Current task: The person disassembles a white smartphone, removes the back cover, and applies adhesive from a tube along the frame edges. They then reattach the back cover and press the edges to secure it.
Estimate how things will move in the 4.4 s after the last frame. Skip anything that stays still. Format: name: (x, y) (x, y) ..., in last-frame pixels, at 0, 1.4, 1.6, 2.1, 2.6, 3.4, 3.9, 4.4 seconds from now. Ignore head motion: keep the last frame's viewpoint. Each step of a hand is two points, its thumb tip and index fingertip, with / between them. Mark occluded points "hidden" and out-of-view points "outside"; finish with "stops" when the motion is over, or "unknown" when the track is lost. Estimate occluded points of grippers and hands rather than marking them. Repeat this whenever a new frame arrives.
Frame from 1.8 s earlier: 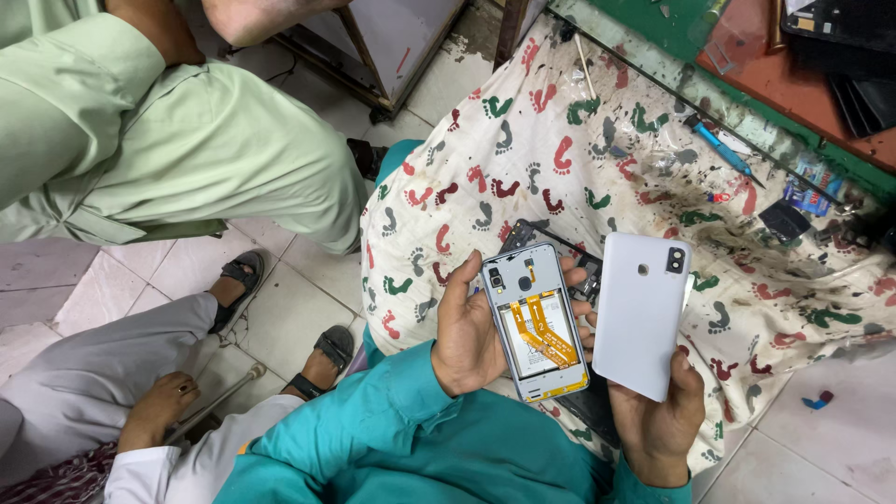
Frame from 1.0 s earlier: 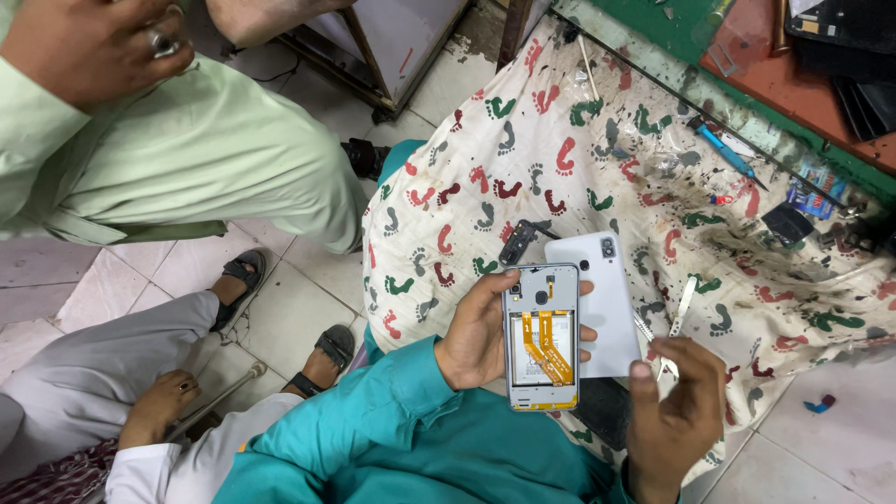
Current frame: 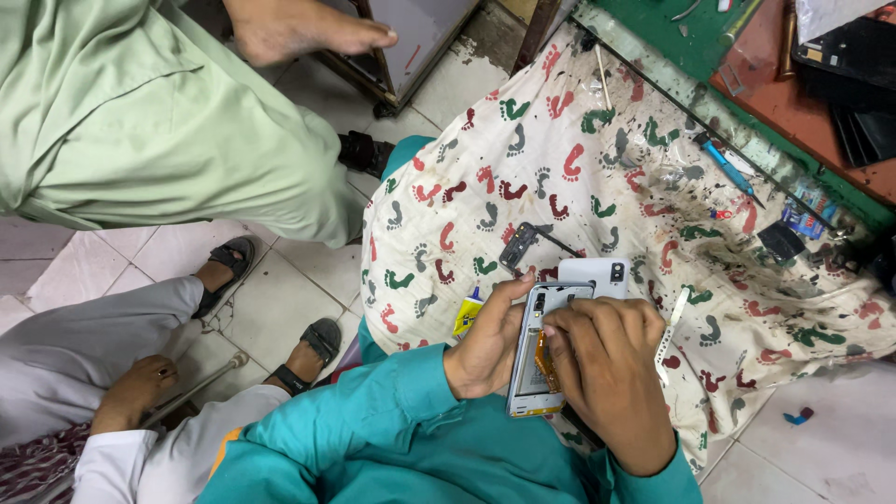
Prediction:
left hand: (522, 277)/(580, 307) (525, 277)/(582, 306) (521, 283)/(576, 307) (525, 282)/(576, 309) (527, 275)/(566, 321) (522, 276)/(580, 296) (502, 264)/(577, 287) (494, 258)/(571, 290)
right hand: (549, 334)/(553, 317) (544, 328)/(555, 317) (547, 323)/(556, 315) (544, 326)/(556, 313) (546, 326)/(553, 310) (531, 328)/(543, 313) (675, 346)/(684, 337) (599, 365)/(603, 345)

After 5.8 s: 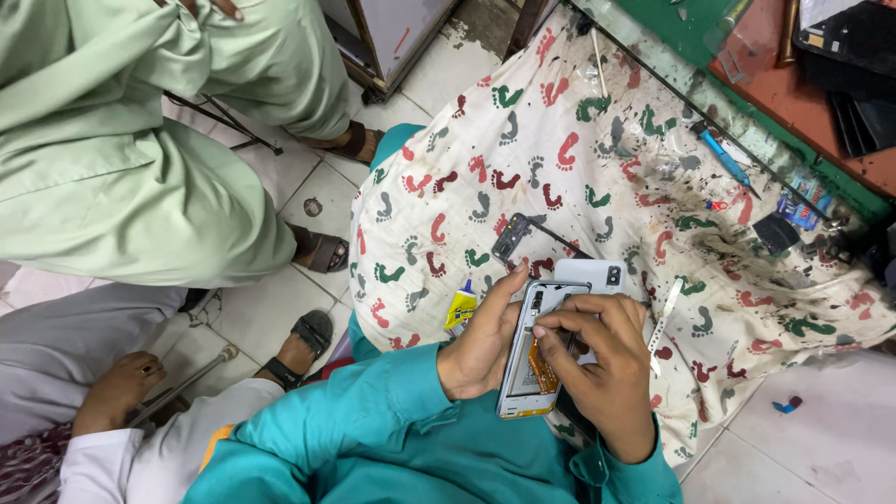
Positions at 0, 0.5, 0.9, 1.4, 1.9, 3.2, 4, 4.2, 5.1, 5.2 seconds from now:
smartphone body with black screen: (536, 349) (530, 346) (531, 348) (528, 347) (530, 347) (531, 350) (534, 351) (543, 354) (544, 334) (545, 332)
white phone back cover: (595, 279) (595, 279) (595, 279) (595, 279) (595, 279) (595, 279) (595, 279) (595, 279) (643, 347) (595, 344)
left hand: (514, 270)/(582, 305) (520, 273)/(581, 297) (516, 272)/(578, 303) (516, 272)/(576, 301) (516, 270)/(584, 312) (513, 275)/(578, 313) (515, 274)/(580, 309) (510, 265)/(593, 313) (484, 255)/(589, 279) (477, 258)/(578, 268)
right hand: (541, 334)/(547, 320) (538, 333)/(547, 313) (535, 334)/(540, 313) (530, 331)/(537, 309) (541, 324)/(549, 313) (532, 328)/(535, 312) (540, 335)/(570, 305) (618, 335)/(656, 300) (641, 389)/(655, 316) (581, 391)/(618, 327)

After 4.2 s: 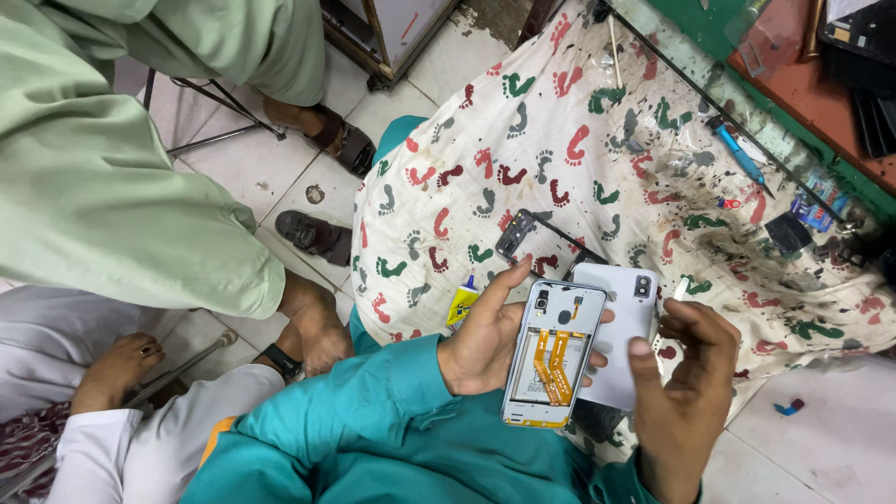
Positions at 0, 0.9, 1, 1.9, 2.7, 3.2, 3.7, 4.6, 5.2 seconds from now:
smartphone body with black screen: (552, 354) (555, 334) (556, 332) (558, 332) (554, 324) (568, 330) (585, 353) (576, 371) (571, 308)
white phone back cover: (619, 330) (654, 339) (606, 335) (558, 330) (554, 323) (568, 330) (585, 354) (576, 374) (570, 307)
left hand: (521, 262)/(605, 313) (496, 251)/(603, 279) (488, 253)/(592, 267) (483, 261)/(594, 261) (500, 267)/(576, 258) (560, 305)/(577, 279) (581, 356)/(583, 337) (567, 363)/(585, 349) (555, 291)/(571, 281)
right hand: (632, 338)/(672, 303) (653, 394)/(669, 319) (590, 394)/(632, 329) (524, 375)/(560, 334) (528, 366)/(551, 325) (582, 356)/(648, 319) (619, 359)/(646, 323) (599, 386)/(610, 362) (591, 361)/(615, 312)

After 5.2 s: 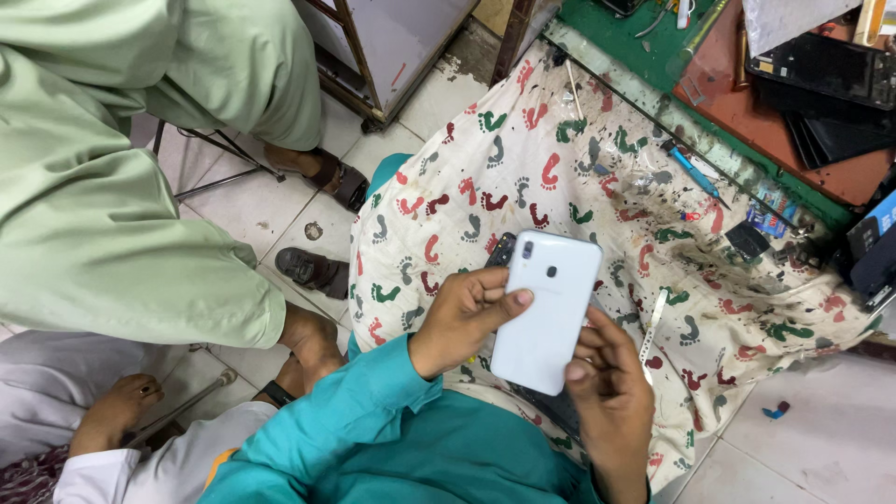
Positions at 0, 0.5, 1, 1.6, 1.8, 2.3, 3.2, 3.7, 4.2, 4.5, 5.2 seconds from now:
smartphone body with black screen: (546, 311) (521, 297) (522, 294) (517, 298) (520, 302) (541, 314) (574, 351) (550, 344) stops
white phone back cover: (546, 311) (519, 297) (519, 293) (514, 298) (518, 302) (539, 316) (574, 353) (550, 345) stops
left hand: (530, 295)/(545, 286) (498, 280)/(518, 273) (492, 272)/(520, 265) (490, 285)/(511, 269) (493, 292)/(513, 274) (518, 305)/(533, 287) (554, 353)/(555, 333) (553, 342)/(546, 326) (556, 338)/(543, 326) (556, 341)/(537, 335) (547, 343)/(535, 331)
right hand: (568, 359)/(587, 314) (541, 366)/(560, 338) (538, 370)/(559, 343) (562, 378)/(563, 345) (574, 381)/(566, 350) (600, 349)/(580, 378) (607, 348)/(641, 302) (571, 347)/(607, 302) (577, 347)/(603, 309) (595, 342)/(597, 321) (592, 353)/(593, 332)

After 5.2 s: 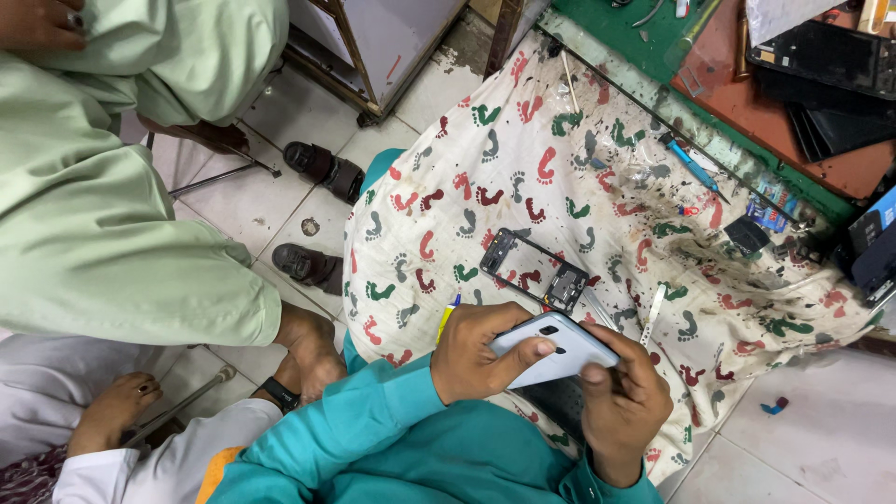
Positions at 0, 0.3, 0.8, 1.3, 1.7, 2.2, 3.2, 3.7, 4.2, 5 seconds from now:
smartphone body with black screen: (552, 347) (552, 336) (514, 316) (497, 327) (516, 347) (525, 359) (538, 353) (544, 360) stops
left hand: (549, 347)/(536, 334) (556, 340)/(533, 285) (453, 269)/(543, 269) (428, 250)/(536, 280) (454, 299)/(559, 322) (465, 332)/(555, 331) (487, 369)/(557, 341) (501, 359)/(559, 350) (502, 353)/(563, 345) (508, 349)/(564, 345)
right hand: (594, 356)/(595, 334) (583, 349)/(603, 330) (521, 351)/(528, 318) (591, 368)/(596, 349) (572, 361)/(582, 344) (551, 361)/(562, 350) (555, 368)/(585, 352) (546, 378)/(580, 357) (556, 371)/(582, 357) (559, 377)/(583, 356)

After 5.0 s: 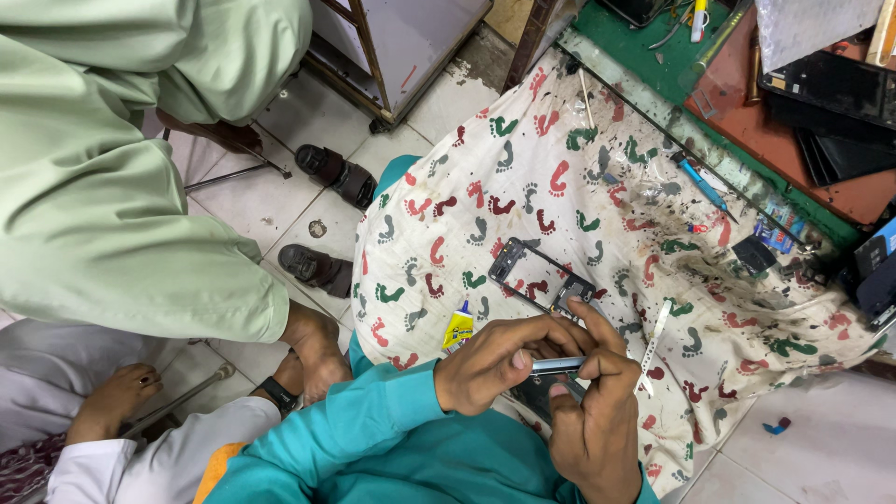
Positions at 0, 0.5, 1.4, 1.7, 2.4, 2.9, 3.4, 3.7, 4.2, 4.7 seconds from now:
smartphone body with black screen: (554, 365) (556, 364) (555, 364) (556, 363) (552, 348) (551, 345) (512, 345) (471, 322) (464, 291) (452, 281)
left hand: (522, 353)/(573, 354) (523, 354)/(575, 353) (525, 352)/(574, 353) (526, 359)/(574, 355) (524, 333)/(566, 353) (525, 328)/(560, 342) (499, 303)/(546, 317) (417, 258)/(521, 270) (424, 219)/(500, 239) (408, 210)/(484, 228)
right hand: (567, 386)/(592, 366) (564, 380)/(590, 367) (569, 382)/(588, 360) (566, 380)/(589, 360) (574, 363)/(586, 353) (571, 365)/(578, 353) (637, 343)/(638, 311) (655, 302)/(673, 273) (583, 330)/(591, 302) (452, 361)/(461, 331)

